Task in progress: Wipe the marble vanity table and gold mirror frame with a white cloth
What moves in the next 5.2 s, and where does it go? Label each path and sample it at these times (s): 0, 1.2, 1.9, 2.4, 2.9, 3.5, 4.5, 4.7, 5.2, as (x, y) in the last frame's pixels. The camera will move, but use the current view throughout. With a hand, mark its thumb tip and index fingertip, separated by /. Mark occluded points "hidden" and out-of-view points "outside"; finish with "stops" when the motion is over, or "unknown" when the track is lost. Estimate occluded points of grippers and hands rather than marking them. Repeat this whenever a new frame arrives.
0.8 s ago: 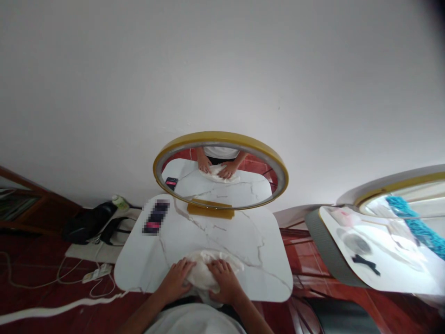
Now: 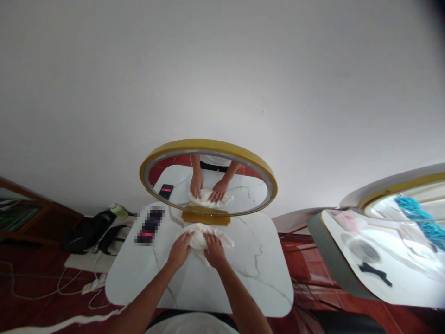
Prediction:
white cloth: (200, 238) (217, 247) (230, 280) (212, 280) (186, 278) (191, 242) (206, 278) (207, 267) (210, 236)
left hand: (188, 247)/(194, 232) (207, 258)/(211, 243) (214, 296)/(221, 272) (196, 294)/(205, 272) unknown
right hand: (208, 252)/(205, 234) (226, 262)/(221, 243) (238, 302)/(232, 274) (220, 301)/(215, 272) (190, 297)/(189, 269) (196, 252)/(195, 235) (212, 299)/(210, 271) (213, 285)/(211, 261) (217, 250)/(215, 231)

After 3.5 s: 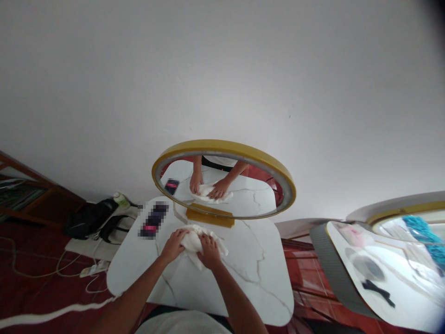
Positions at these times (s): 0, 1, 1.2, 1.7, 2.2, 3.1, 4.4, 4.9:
white cloth: (195, 241) (209, 280) (210, 269) (215, 237) (220, 269) (221, 240) (262, 230) (267, 225)
left hand: (182, 246)/(189, 232) (192, 292)/(201, 270) (194, 280)/(204, 260) (202, 246)/(208, 232) (203, 280)/(211, 262) (209, 249)/(214, 236) (251, 237)/(254, 225) (252, 232)/(257, 221)
right hand: (199, 253)/(200, 235) (213, 302)/(213, 273) (216, 288)/(214, 263) (221, 252)/(220, 233) (225, 290)/(223, 265) (229, 254)/(226, 236) (269, 244)/(266, 229) (272, 236)/(269, 222)

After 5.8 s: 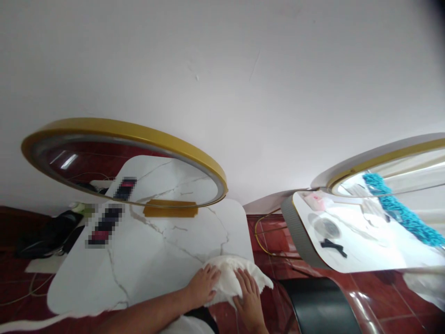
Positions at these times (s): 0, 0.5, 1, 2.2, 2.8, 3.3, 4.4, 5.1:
white cloth: (232, 278) (206, 279) (157, 279) (151, 245) (162, 284) (177, 255) (172, 267) (135, 264)
left hand: (217, 294)/(221, 272) (187, 300)/(195, 276) (133, 300)/(146, 275) (131, 257)/(142, 240) (137, 303)/(154, 276) (156, 269)/(167, 251) (151, 286)/(161, 264) (119, 259)/(132, 243)
right hand: (238, 296)/(235, 272) (215, 296)/(210, 271) (163, 296)/(161, 272) (155, 258)/(157, 238) (165, 308)/(168, 276) (183, 271)/(182, 250) (178, 286)/(178, 262) (134, 291)/(146, 259)

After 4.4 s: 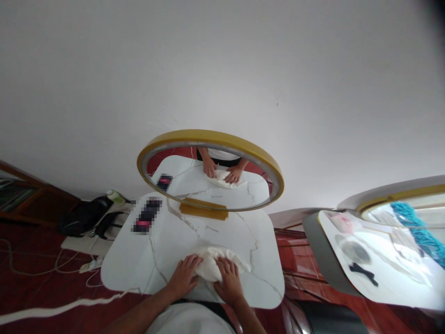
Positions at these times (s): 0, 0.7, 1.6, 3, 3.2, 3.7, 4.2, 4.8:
white cloth: (212, 263) (179, 254) (169, 226) (150, 260) (172, 265) (208, 270) (207, 233) (213, 265)
left hand: (196, 277)/(203, 259) (166, 247)/(176, 235) (163, 218)/(171, 208) (136, 269)/(136, 257) (156, 274)/(158, 261) (186, 280)/(199, 265) (190, 243)/(200, 231) (195, 282)/(204, 263)
right hand: (217, 283)/(216, 259) (179, 280)/(186, 252) (164, 247)/(173, 229) (153, 283)/(157, 253) (177, 289)/(179, 259) (215, 295)/(212, 264) (212, 248)/(211, 229) (219, 285)/(216, 260)

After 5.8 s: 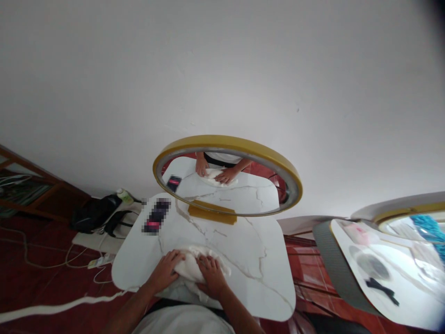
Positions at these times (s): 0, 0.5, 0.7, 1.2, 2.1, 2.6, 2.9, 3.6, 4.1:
white cloth: (193, 265) (191, 233) (192, 234) (210, 272) (228, 241) (234, 252) (252, 284) (262, 233) (267, 224)
left hand: (176, 273)/(186, 259) (177, 237)/(185, 227) (177, 240)/(186, 229) (192, 282)/(201, 265) (214, 247)/(221, 235) (220, 257)/(226, 244) (234, 293)/(243, 273) (250, 237)/(256, 227) (254, 230)/(259, 219)
right hand: (196, 288)/(197, 259) (195, 246)/(197, 228) (196, 248)/(198, 229) (215, 293)/(214, 266) (235, 255)/(232, 237) (240, 267)/(238, 246) (258, 305)/(253, 276) (269, 245)/(266, 229) (273, 234)/(271, 221)

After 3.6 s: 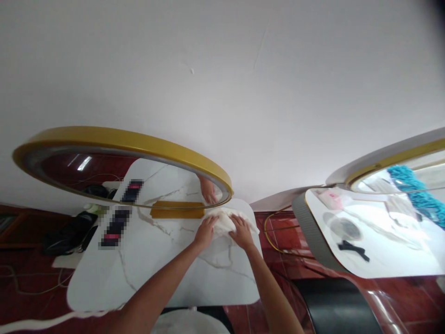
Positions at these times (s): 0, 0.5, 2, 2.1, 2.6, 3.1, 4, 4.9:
white cloth: (225, 223) (232, 211) (190, 285) (176, 284) (146, 280) (146, 257) (179, 269) (196, 240)
left hand: (212, 229)/(219, 217) (217, 220)/(223, 207) (165, 302)/(178, 280) (152, 303)/(166, 281) (125, 290)/(136, 270) (126, 265)/(138, 246) (147, 243)/(151, 230) (151, 228)/(152, 216)
right hand: (234, 232)/(230, 217) (239, 221)/(237, 207) (200, 304)/(197, 275) (186, 305)/(184, 275) (151, 298)/(152, 269) (149, 274)/(153, 250) (167, 260)/(171, 241) (194, 222)/(200, 212)

